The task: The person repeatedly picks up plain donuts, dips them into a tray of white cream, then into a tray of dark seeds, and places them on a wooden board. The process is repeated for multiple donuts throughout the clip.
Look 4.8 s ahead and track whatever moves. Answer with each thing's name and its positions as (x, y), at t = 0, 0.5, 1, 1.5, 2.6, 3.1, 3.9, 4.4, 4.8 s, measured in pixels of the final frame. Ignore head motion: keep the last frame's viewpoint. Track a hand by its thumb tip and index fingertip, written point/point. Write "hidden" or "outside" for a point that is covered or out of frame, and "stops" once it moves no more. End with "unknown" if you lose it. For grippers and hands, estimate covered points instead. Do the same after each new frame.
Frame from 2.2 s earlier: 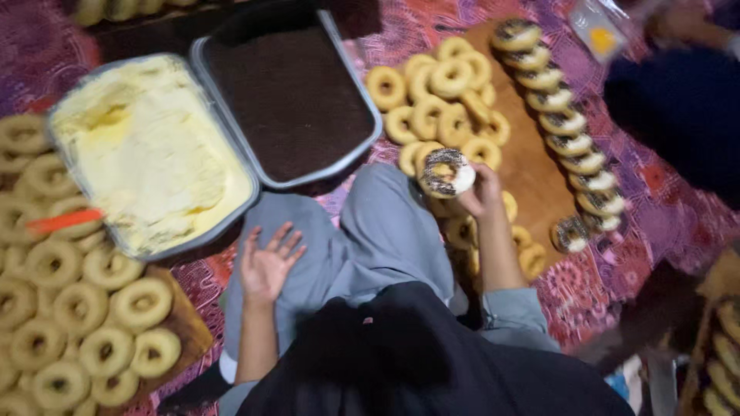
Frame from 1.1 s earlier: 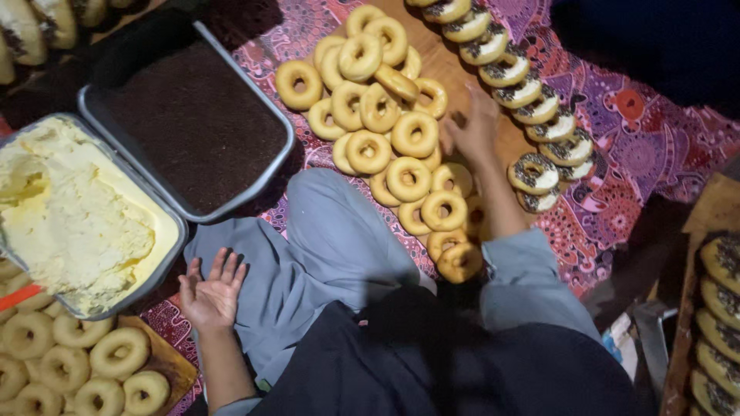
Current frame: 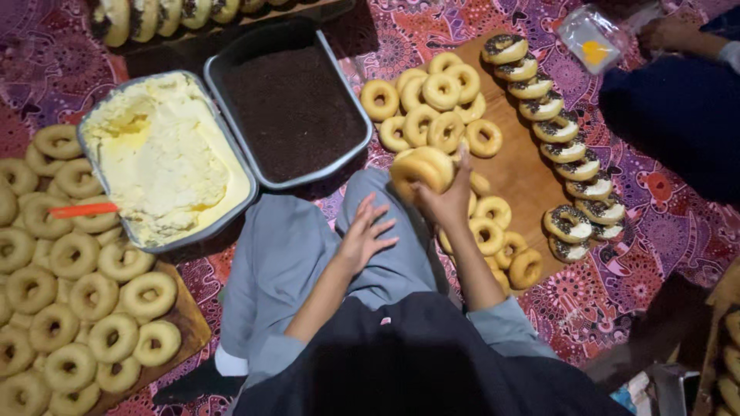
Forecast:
ring donut: (430, 165) (289, 226) (207, 245) (163, 253) (187, 205) (216, 229) (261, 141) (320, 134) (516, 184)
ring donut: (413, 177) (276, 232) (204, 258) (181, 265) (192, 248) (204, 231) (227, 228) (278, 238) (273, 233)
left hand: (366, 209)/(373, 197) (247, 226)/(272, 204) (165, 261)/(189, 233) (137, 275)/(162, 241) (142, 260)/(167, 230) (178, 244)/(199, 220) (185, 236)/(209, 211) (244, 237)/(267, 222) (238, 231)/(260, 215)
right hand: (417, 186)/(463, 149) (331, 264)/(310, 216) (201, 274)/(183, 253) (171, 258)/(137, 250) (188, 238)/(161, 218) (209, 256)/(187, 223) (259, 153)/(247, 133) (319, 132)/(312, 124) (542, 189)/(542, 180)

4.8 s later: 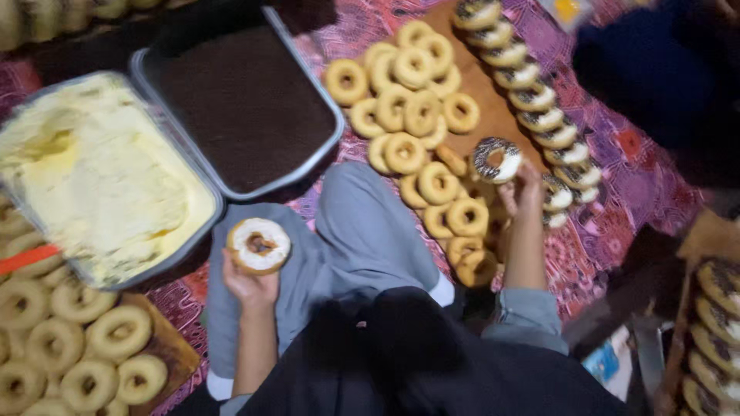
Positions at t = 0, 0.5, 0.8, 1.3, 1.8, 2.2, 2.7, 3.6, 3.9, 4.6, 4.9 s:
ring donut: (496, 159) (543, 177) (537, 181) stops
ring donut: (258, 245) (306, 232) (343, 248) (267, 141) (414, 157) (526, 150) (526, 158) stops
ring donut: (459, 113) (459, 113) (459, 113) (459, 113) (459, 113) (459, 113) (459, 113) (322, 234) (220, 214) (101, 268) (103, 215)
ring donut: (422, 112) (422, 112) (422, 112) (422, 112) (422, 112) (422, 112) (422, 112) (289, 236) (253, 261) (211, 271) (211, 265)
left hand: (221, 251)/(242, 230) (274, 232)/(301, 212) (318, 223)/(326, 218) (231, 260)/(246, 246) (229, 257)/(244, 246) (271, 232)/(289, 225) (274, 230)/(292, 223) (262, 243)/(271, 219) (204, 279)/(208, 257) (132, 324)/(150, 289) (127, 316)/(144, 291)
right hand: (523, 164)/(522, 154) (569, 176)/(569, 171) (358, 207)/(338, 216) (268, 145)/(267, 134) (443, 145)/(425, 141) (546, 151)/(550, 145) (489, 122)/(495, 130) (325, 236)/(308, 215) (218, 233)/(206, 199) (140, 280)/(111, 271) (133, 240)/(111, 234)

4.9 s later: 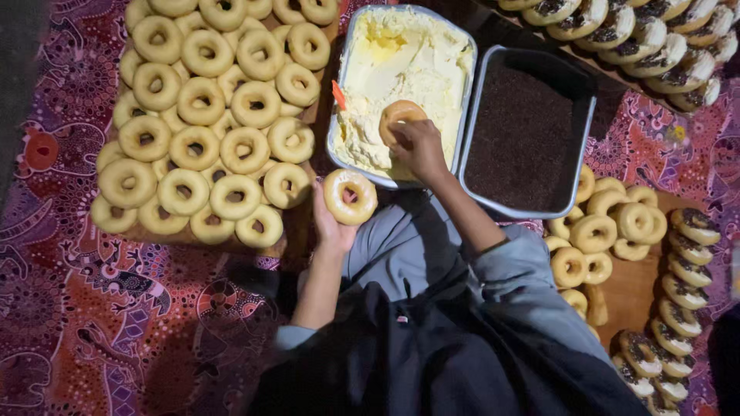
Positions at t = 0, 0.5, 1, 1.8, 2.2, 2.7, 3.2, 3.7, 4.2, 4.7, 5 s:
ring donut: (402, 124) (390, 143) (427, 194) (581, 261) (641, 323) (637, 335) stops
ring donut: (349, 196) (352, 196) (383, 191) (439, 226) (484, 248) (467, 273) (488, 176) (577, 264) (635, 311) (642, 308) (642, 308)
ring donut: (632, 254) (632, 254) (632, 254) (632, 254) (632, 254) (632, 254) (632, 254) (632, 254) (632, 254) (630, 254) (665, 266)
left hand: (312, 184)/(338, 181) (318, 189)/(349, 177) (368, 170)/(397, 170) (441, 202)/(467, 214) (503, 229)/(521, 241) (498, 243)/(503, 250) (389, 212)/(402, 210) (416, 212)/(426, 215) (469, 229)/(479, 234) stops
right hand: (388, 151)/(385, 135) (386, 160)/(384, 136) (443, 221)/(435, 190) (604, 279)/(602, 259) (652, 339)/(665, 337) (520, 266)/(496, 259) (496, 186)/(494, 174) (615, 284)/(610, 267) (662, 333)/(665, 333) (634, 231)/(653, 242) (653, 247)/(686, 245)

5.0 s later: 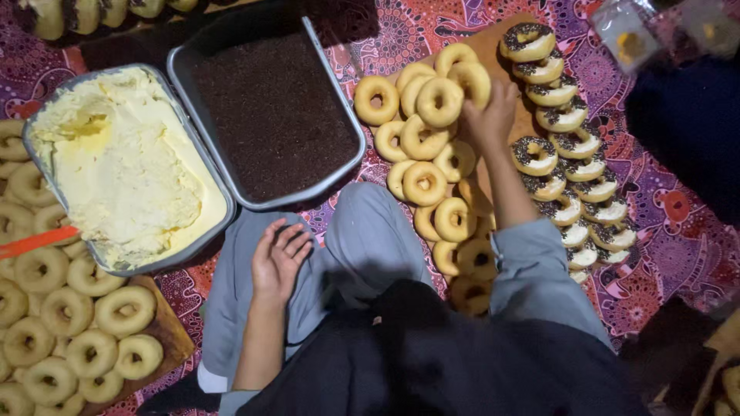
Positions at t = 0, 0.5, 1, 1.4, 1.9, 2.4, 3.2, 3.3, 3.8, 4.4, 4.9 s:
ring donut: (472, 120) (414, 161) (171, 277) (100, 194) (110, 203) (106, 251) (172, 255) (183, 222) (267, 142) (382, 155) (510, 125)
ring donut: (468, 84) (438, 149) (217, 276) (165, 277) (150, 267) (154, 274) (176, 258) (190, 255) (214, 250) (262, 235) (305, 226)
ring donut: (439, 102) (395, 148) (384, 143) stops
left hand: (267, 232)/(284, 222) (262, 249)/(279, 239) (174, 278)/(208, 246) (121, 295)/(149, 263) (122, 287)/(130, 267) (120, 291)/(139, 260) (147, 275)/(171, 241) (155, 273)/(179, 240) (178, 258)/(203, 231) (226, 238)/(255, 216) (273, 226)/(303, 209)
right hand: (467, 102)/(489, 78) (430, 165)/(430, 146) (203, 290)/(181, 255) (134, 213)/(110, 203) (138, 224)/(115, 208) (145, 263)/(111, 244) (188, 277)/(173, 248) (193, 259)/(177, 228) (264, 156)/(262, 137) (408, 149)/(391, 142) (530, 132)/(532, 125)

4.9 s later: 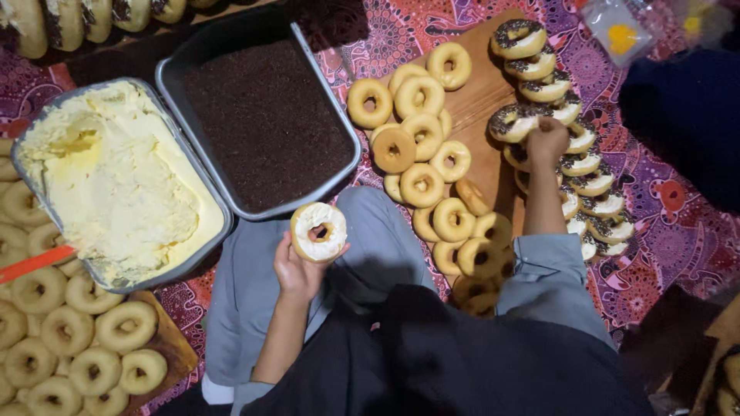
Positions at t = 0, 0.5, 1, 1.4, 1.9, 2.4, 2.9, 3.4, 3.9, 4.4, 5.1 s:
ring donut: (318, 231) (325, 245) (291, 153) (414, 153) (508, 100) (502, 99) stops
ring donut: (449, 66) (449, 66) (449, 66) (449, 66) (449, 66) (455, 58) (438, 43) (216, 237) (107, 245) (95, 277) (121, 256)
ring donut: (419, 99) (419, 99) (419, 99) (419, 99) (419, 99) (419, 99) (421, 63) (220, 251) (167, 285) (155, 289) (162, 297)
left hand: (286, 233)/(314, 214) (292, 234)/(302, 226) (223, 260)/(236, 251) (238, 253)/(254, 244) (273, 233)/(288, 225) (265, 231)/(279, 222) (256, 232)/(271, 221) (202, 261)/(219, 234) (139, 303)/(150, 277) (137, 304)/(151, 275) (126, 312)/(146, 275)
right hand: (534, 129)/(536, 122) (327, 211)/(312, 216) (295, 172)/(292, 162) (444, 134)/(430, 129) (536, 94)/(534, 88) (433, 88)/(443, 75) (437, 57)/(458, 45) (229, 253)/(219, 220) (131, 262)/(118, 251) (141, 285)/(125, 281) (161, 280)/(125, 259)

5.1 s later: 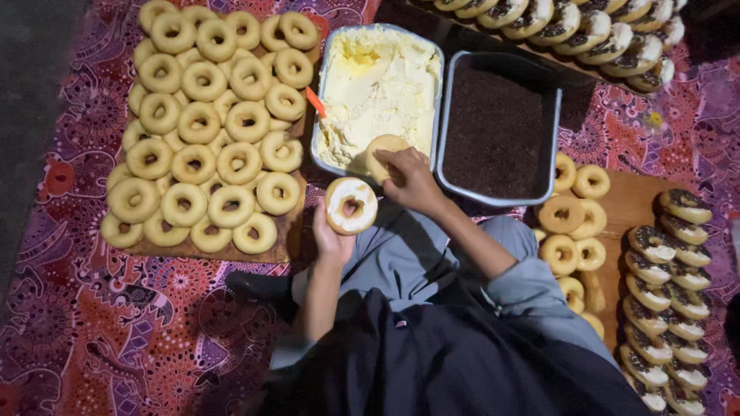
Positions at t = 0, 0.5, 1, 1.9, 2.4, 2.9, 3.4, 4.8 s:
ring donut: (388, 158) (389, 209) (416, 204) (500, 149) (519, 182) (660, 227) (678, 206) hidden
ring donut: (350, 206) (363, 206) (383, 206) (400, 215) (418, 238) (409, 236) (440, 250) (652, 214)
left hand: (316, 198)/(342, 184) (343, 200)/(360, 186) (362, 210)/(387, 191) (370, 205)/(394, 198) (395, 225)/(420, 223) (392, 220)/(414, 221) (432, 226)/(444, 228) (356, 225)/(348, 220)
right hand: (378, 193)/(371, 162) (407, 243)/(398, 217) (405, 219)/(420, 193) (502, 156)/(500, 135) (538, 184)/(523, 170) (668, 246)/(684, 236) (583, 224)/(563, 214) (670, 232)/(676, 222)

